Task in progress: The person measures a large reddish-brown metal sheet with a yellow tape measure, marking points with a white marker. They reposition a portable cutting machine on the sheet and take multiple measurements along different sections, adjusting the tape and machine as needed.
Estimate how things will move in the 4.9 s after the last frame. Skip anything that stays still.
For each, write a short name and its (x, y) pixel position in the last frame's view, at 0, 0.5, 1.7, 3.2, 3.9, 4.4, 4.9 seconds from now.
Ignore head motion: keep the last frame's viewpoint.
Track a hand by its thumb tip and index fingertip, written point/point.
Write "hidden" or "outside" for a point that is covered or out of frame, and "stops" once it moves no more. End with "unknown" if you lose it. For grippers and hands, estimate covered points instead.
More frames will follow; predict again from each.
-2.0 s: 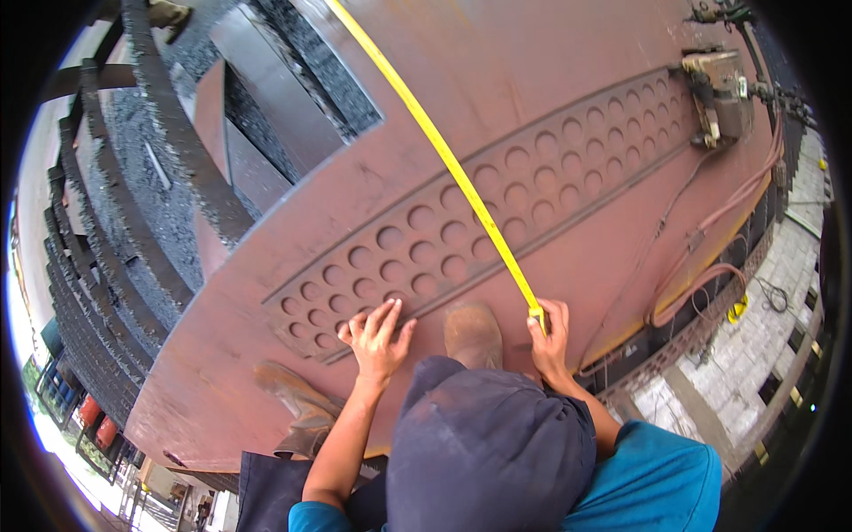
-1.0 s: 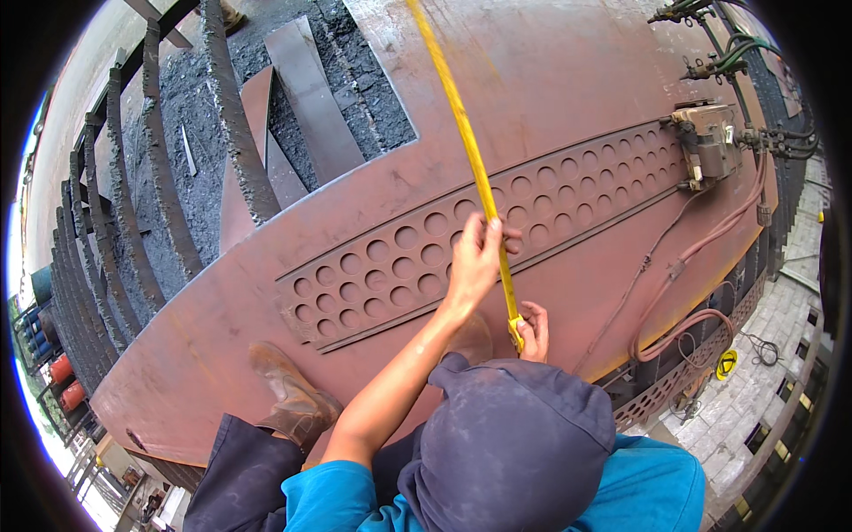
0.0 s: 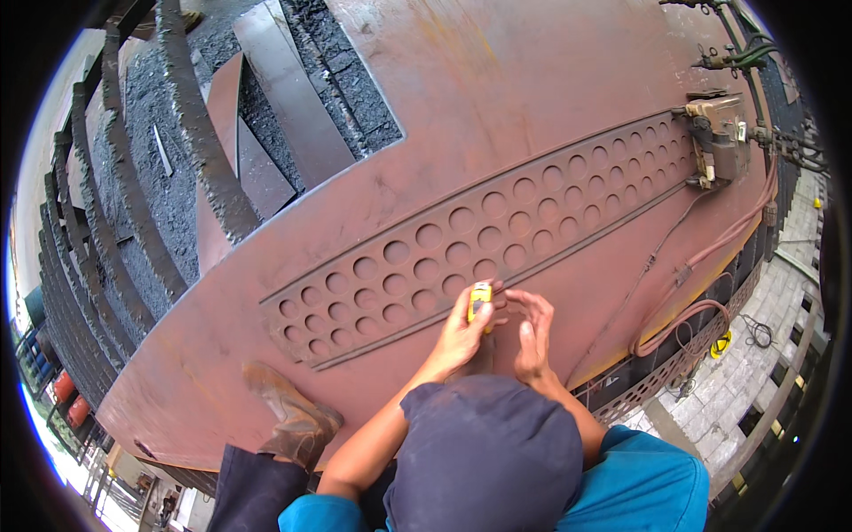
yellow tape measure: (481, 301) (323, 298) (319, 285) (386, 323) (501, 352) (696, 489) hidden
portable gas cutting machine: (719, 137) (719, 137) (719, 137) (690, 159) (633, 265) (588, 269) (570, 232)
left hand: (486, 303)/(489, 281) (336, 301)/(335, 283) (320, 294)/(322, 271) (392, 323)/(399, 308) (488, 330)/(512, 306) (532, 321)/(513, 272) (467, 243)/(477, 230)
right hand: (523, 322)/(522, 298) (456, 341)/(457, 337) (700, 149)/(732, 148) (673, 174)/(704, 165) (539, 345)/(572, 273) (684, 504)/(729, 445) unknown

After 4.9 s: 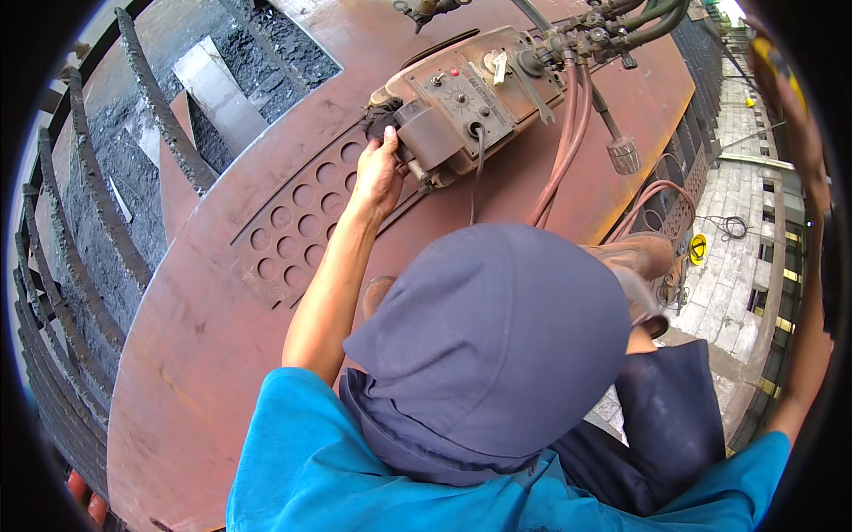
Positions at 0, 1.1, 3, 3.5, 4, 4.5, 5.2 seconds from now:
yellow tape measure: hidden (766, 216) hidden outside (678, 87) (626, 59) (606, 27)
portable gas cutting machine: (463, 104) (450, 118) (469, 105) stops
left hand: (383, 128)/(391, 128) (345, 195)/(352, 184) unknown

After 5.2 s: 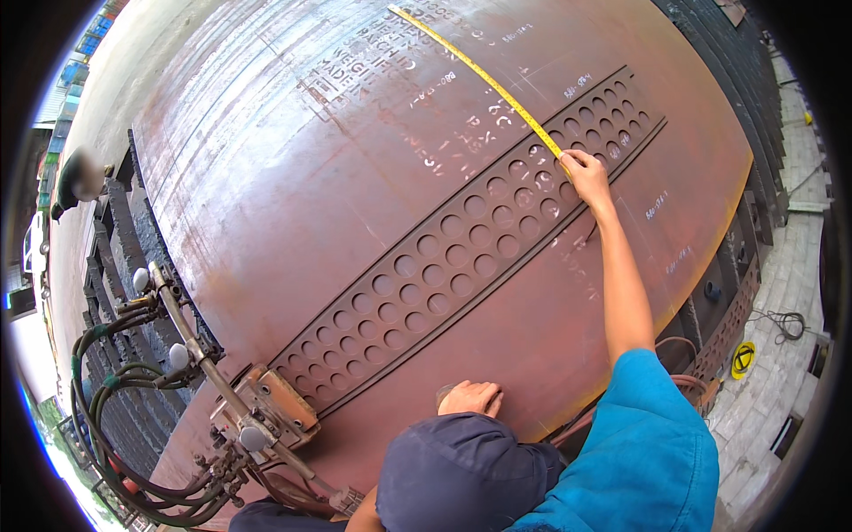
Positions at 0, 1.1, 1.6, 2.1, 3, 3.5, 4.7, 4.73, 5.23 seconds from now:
yellow tape measure: (567, 162) (604, 210) (606, 210) (603, 208) (589, 253) hidden outside outside (253, 503)
portable gas cutting machine: (264, 419) (264, 419) (264, 419) (264, 419) (264, 419) (264, 419) (258, 418) (259, 417) (281, 401)
left hand: (500, 396)/(496, 393) (496, 402)/(493, 399) (496, 403)/(493, 399) (496, 400)/(494, 397) (417, 373)/(420, 369) outside (245, 422)/(250, 422) (246, 421)/(251, 420) (257, 408)/(262, 404)
right hand: (561, 157)/(563, 156) (598, 207)/(603, 201) (599, 208)/(604, 201) (597, 206)/(602, 199) (595, 238)/(588, 228) (522, 297)/(528, 278) outside outside/(250, 525) (246, 502)/(253, 491)

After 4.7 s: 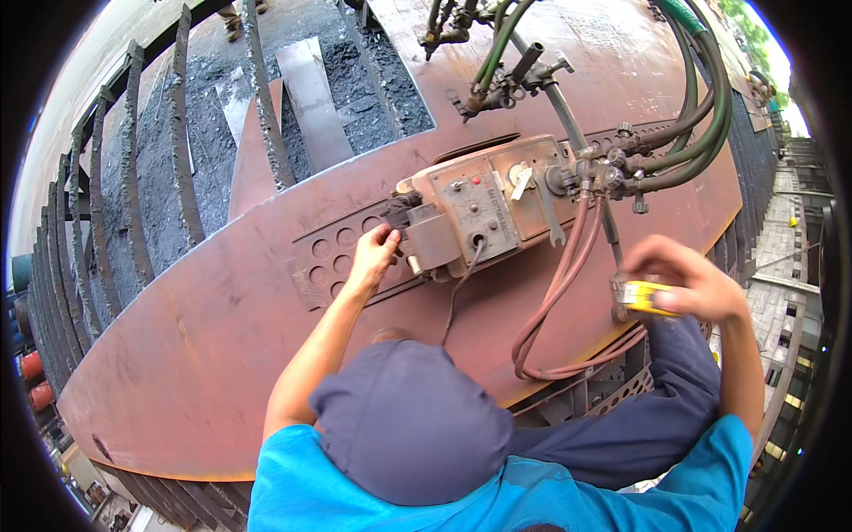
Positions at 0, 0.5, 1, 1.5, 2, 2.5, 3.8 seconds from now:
yellow tape measure: (648, 298) (452, 348) (449, 326) (407, 338) (388, 155) (392, 177) (436, 332)
portable gas cutting machine: (487, 205) (514, 198) (527, 192) stops
left hand: (403, 232)/(406, 236) (442, 213)/(439, 215) (429, 305)/(458, 294) (246, 236)/(253, 230) (212, 330)/(214, 319) (170, 359)/(177, 348) (314, 110)/(318, 110)
right hand: (667, 303)/(644, 270) (433, 347)/(436, 331) (411, 350)/(433, 301) (415, 332)/(421, 311) (375, 143)/(386, 149) (380, 174)/(394, 175) (424, 320)/(439, 313)

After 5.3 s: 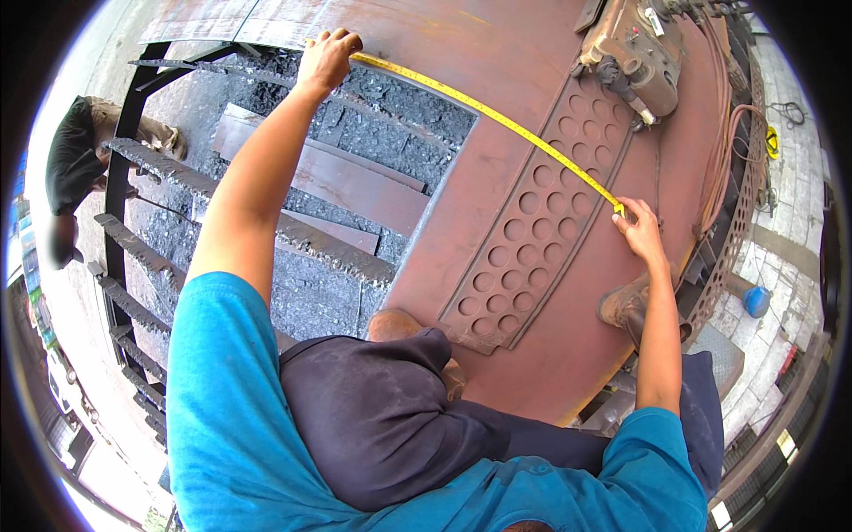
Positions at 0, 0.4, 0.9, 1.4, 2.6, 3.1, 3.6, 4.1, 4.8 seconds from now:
yellow tape measure: (622, 213) (624, 210) (628, 211) (643, 230) (688, 272) (679, 282) (575, 262) (570, 259) (564, 261)
left hand: (347, 47)/(358, 43) (348, 52)/(352, 49) (374, 57)/(377, 53) (430, 79)/(432, 74) (446, 84)/(447, 82) (447, 84)/(448, 82) (448, 84)/(449, 83) (449, 84)/(449, 84) (452, 90)/(453, 87)
right hand: (617, 218)/(620, 199) (618, 216)/(621, 198) (622, 222)/(626, 199) (635, 237)/(642, 218) (683, 271)/(693, 259) (679, 261)/(674, 269) (591, 244)/(579, 255) (598, 227)/(606, 233) (504, 119)/(508, 114)

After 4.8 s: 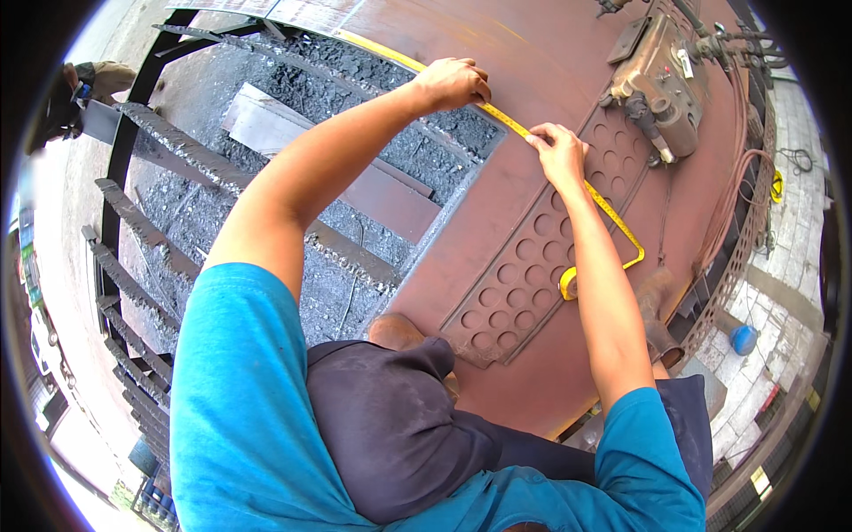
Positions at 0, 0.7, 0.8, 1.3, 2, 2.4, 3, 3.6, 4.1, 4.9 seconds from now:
left hand: (482, 102)/(483, 99) (438, 71)/(443, 70) (436, 71)/(441, 70) (439, 71)/(444, 69) (433, 59)/(439, 56) (325, 29)/(315, 28) (334, 29)/(321, 28) (394, 59)/(390, 53) (426, 128)/(428, 115) (408, 102)/(406, 90)

